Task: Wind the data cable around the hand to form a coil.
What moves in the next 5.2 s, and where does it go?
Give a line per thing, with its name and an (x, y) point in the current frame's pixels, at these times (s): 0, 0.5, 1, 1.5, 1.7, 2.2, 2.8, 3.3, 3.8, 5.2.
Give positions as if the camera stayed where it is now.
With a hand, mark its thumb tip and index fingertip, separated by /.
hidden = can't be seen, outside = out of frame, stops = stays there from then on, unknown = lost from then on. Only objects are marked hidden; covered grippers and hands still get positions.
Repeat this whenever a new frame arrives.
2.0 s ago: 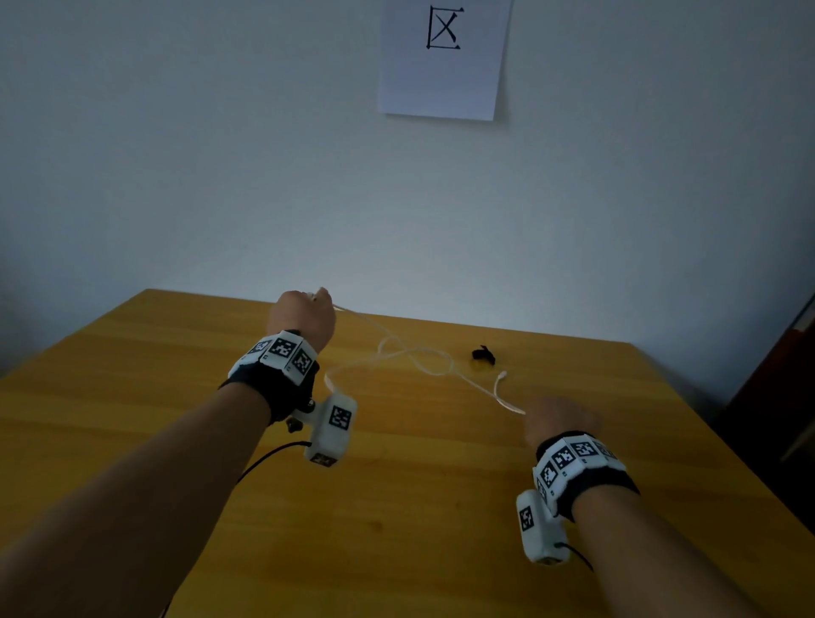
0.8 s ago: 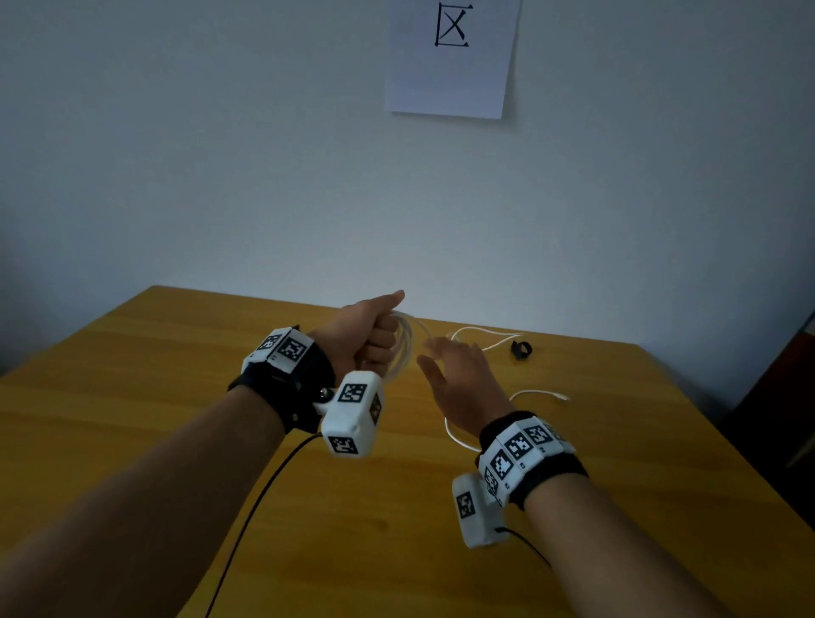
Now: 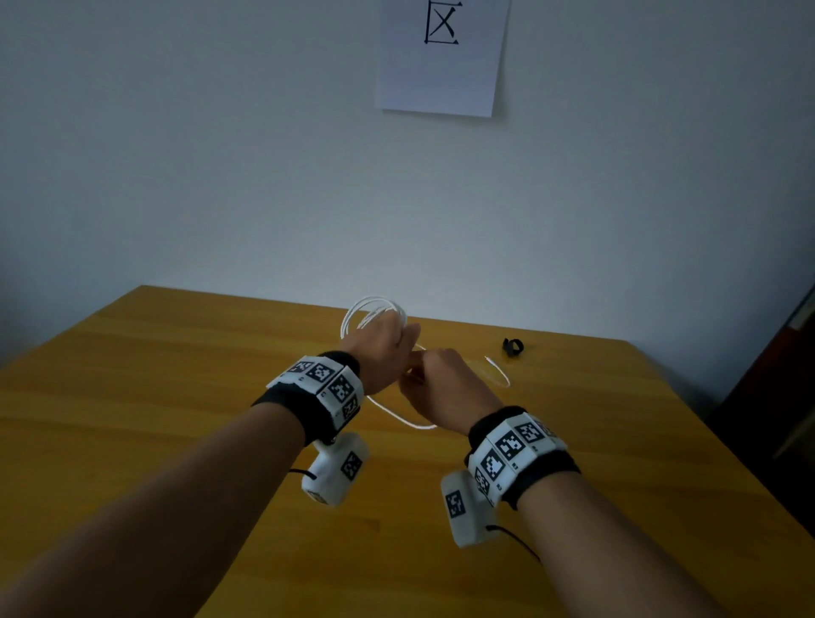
white data cable: (377, 312) (400, 367) (415, 368) (410, 320) (383, 298) (361, 334) (410, 376) (403, 317) (367, 303) (426, 352)
left hand: (417, 320)/(400, 343) (406, 340)/(379, 376) (416, 317)/(378, 342) (400, 267)/(399, 294) (412, 283)/(433, 330) (403, 346)/(369, 374) (419, 332)/(380, 352) (381, 268)/(384, 300) (407, 284)/(412, 333) (425, 308)/(407, 334)
right hand: (406, 374)/(396, 388) (418, 368)/(448, 387) (432, 331)/(446, 369) (400, 370)/(416, 389) (398, 370)/(405, 388) (422, 374)/(437, 387) (437, 344)/(446, 363) (418, 385)/(416, 385) (399, 390)/(395, 396) (440, 331)/(434, 355)

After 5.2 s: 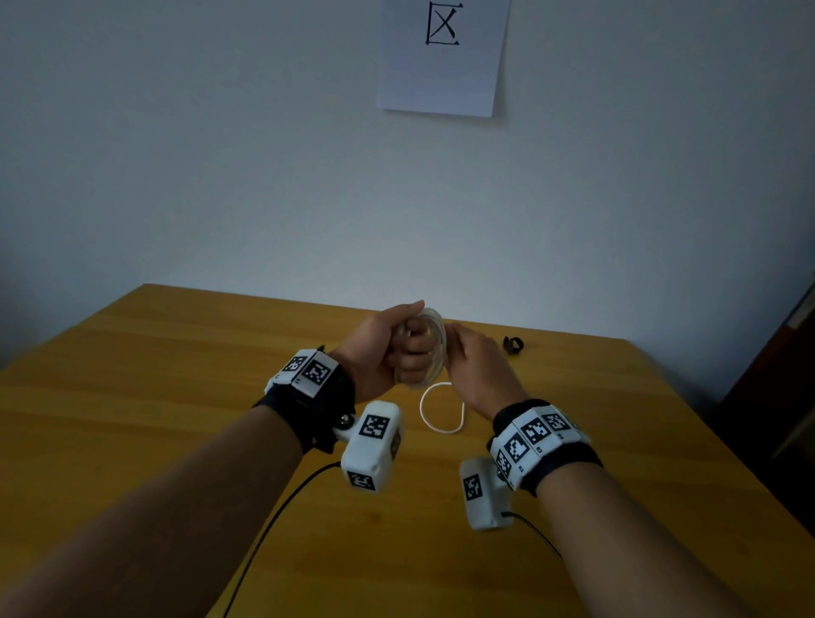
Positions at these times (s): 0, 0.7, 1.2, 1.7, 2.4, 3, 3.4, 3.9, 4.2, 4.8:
white data cable: (427, 348) (392, 308) (373, 329) (383, 391) (400, 333) (376, 331) (385, 347) (428, 361) (425, 360) (442, 349)
left hand: (425, 305)/(408, 330) (405, 276)/(427, 300) (421, 342)/(393, 364) (413, 345)/(368, 382) (402, 290)/(401, 311) (437, 342)/(407, 372) (436, 341)/(393, 378) (425, 320)/(399, 344) (422, 321)/(400, 344) (428, 323)/(443, 345)
right hand: (440, 328)/(435, 352) (409, 366)/(407, 382) (412, 378)/(416, 386) (443, 353)/(445, 370) (408, 369)/(404, 384) (411, 376)/(416, 387) (443, 354)/(429, 358) (447, 345)/(431, 334) (436, 334)/(434, 363) (456, 330)/(452, 349)

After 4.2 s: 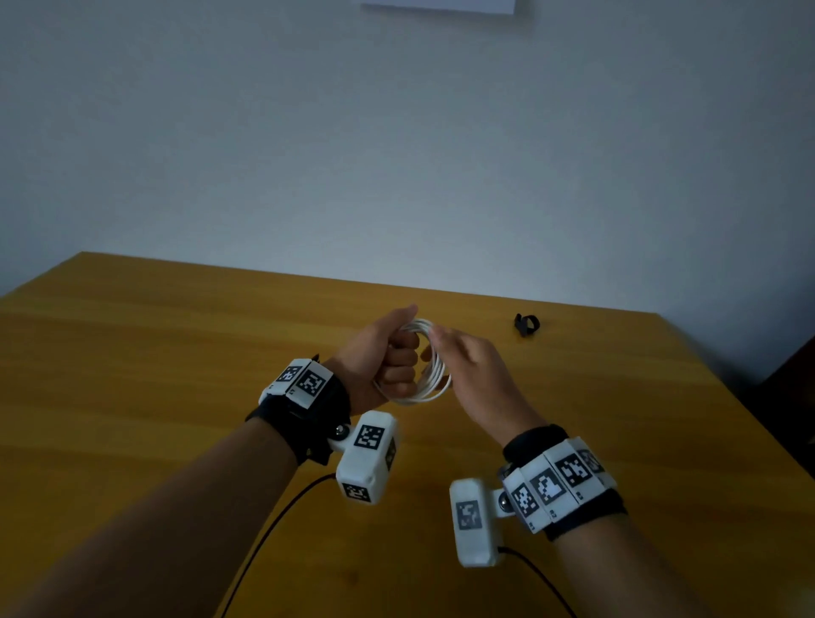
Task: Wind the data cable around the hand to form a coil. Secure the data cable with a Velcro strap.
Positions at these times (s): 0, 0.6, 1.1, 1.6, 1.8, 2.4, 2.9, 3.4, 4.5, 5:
white data cable: (419, 362) (441, 338) (433, 330) (432, 334) (432, 334) (433, 339) (432, 340) (434, 342) (436, 347) (436, 349)
black Velcro strap: (526, 325) (526, 325) (526, 325) (526, 325) (522, 323) (510, 315) (503, 292) (460, 265) (438, 300) (444, 321)
left hand: (415, 308)/(386, 341) (424, 306)/(443, 332) (416, 306)/(429, 322) (411, 316)/(420, 330) (410, 315)/(419, 329) (414, 317)/(435, 328) (414, 319)/(430, 327) (420, 319)/(437, 307) (426, 321)/(444, 309) (423, 321)/(440, 318)
right hand: (434, 328)/(431, 363) (460, 314)/(455, 339) (451, 308)/(447, 332) (451, 310)/(448, 331) (483, 304)/(488, 312) (500, 319)/(500, 315) (514, 288)/(516, 276) (470, 285)/(461, 255) (444, 301)/(449, 296) (443, 305)/(441, 301)

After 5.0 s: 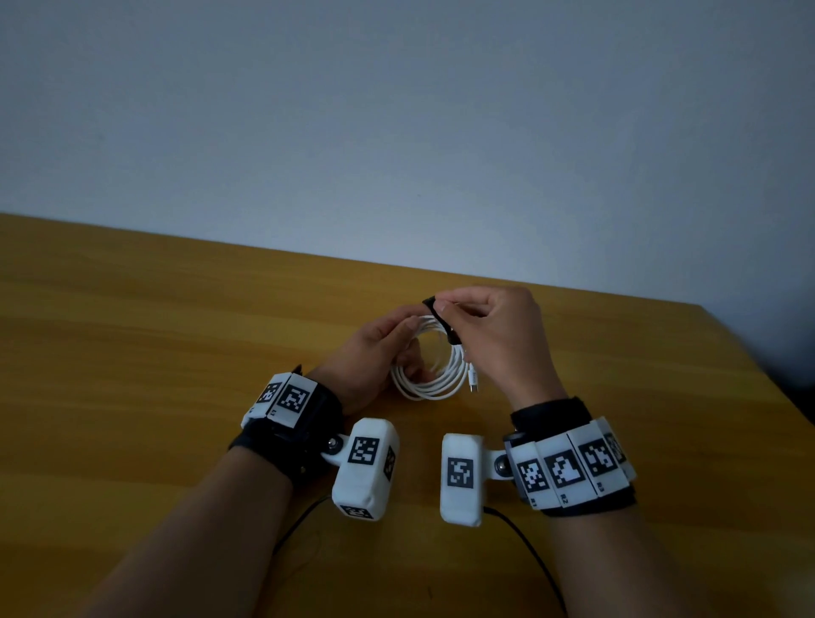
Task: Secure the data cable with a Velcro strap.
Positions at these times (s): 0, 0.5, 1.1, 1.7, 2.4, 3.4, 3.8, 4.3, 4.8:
white data cable: (430, 358) (430, 359) (430, 364) (433, 366) (431, 367) (426, 368) stops
black Velcro strap: (442, 320) (446, 338) (460, 339) (447, 313) (437, 330) (436, 345) (433, 344) (433, 346) (426, 345)
left hand: (413, 320)/(437, 315) (416, 321)/(422, 334) (419, 321)/(426, 341) (422, 323)/(430, 342) (417, 322)/(422, 318) (416, 320)/(425, 351) (417, 320)/(433, 355) stops
right hand: (442, 299)/(439, 293) (444, 300)/(437, 299) (456, 296)/(443, 291) (455, 295)/(440, 281) (440, 310)/(423, 309) (424, 344)/(435, 327) (428, 348)/(443, 334) (433, 351)/(442, 338) (412, 336)/(434, 342)

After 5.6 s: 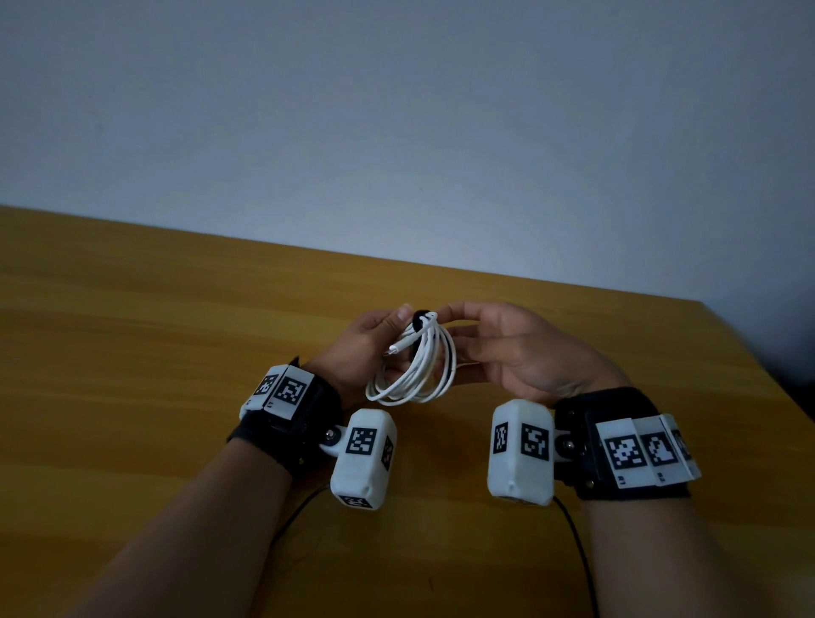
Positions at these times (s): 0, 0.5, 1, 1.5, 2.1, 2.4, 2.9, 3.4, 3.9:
white data cable: (415, 361) (417, 363) (422, 374) (424, 381) (423, 374) (423, 375) (424, 372) (417, 347) (423, 332)
black Velcro strap: (420, 324) (422, 329) (425, 355) (444, 344) (429, 342) (425, 341) (425, 354) (412, 325) (416, 306)
left hand: (422, 297)/(424, 338) (417, 307)/(432, 344) (446, 326)/(421, 360) (454, 360)/(437, 373) (449, 346)/(424, 370) (446, 347)/(420, 365) (433, 331)/(432, 357) (407, 305)/(419, 335) (415, 299)/(428, 302)
right hand: (443, 346)/(426, 325) (449, 335)/(439, 322) (451, 322)/(470, 304) (448, 325)/(479, 302) (425, 316)/(431, 302) (431, 339)/(435, 311) (431, 339)/(438, 308) (432, 342)/(431, 331) (445, 326)/(439, 325)

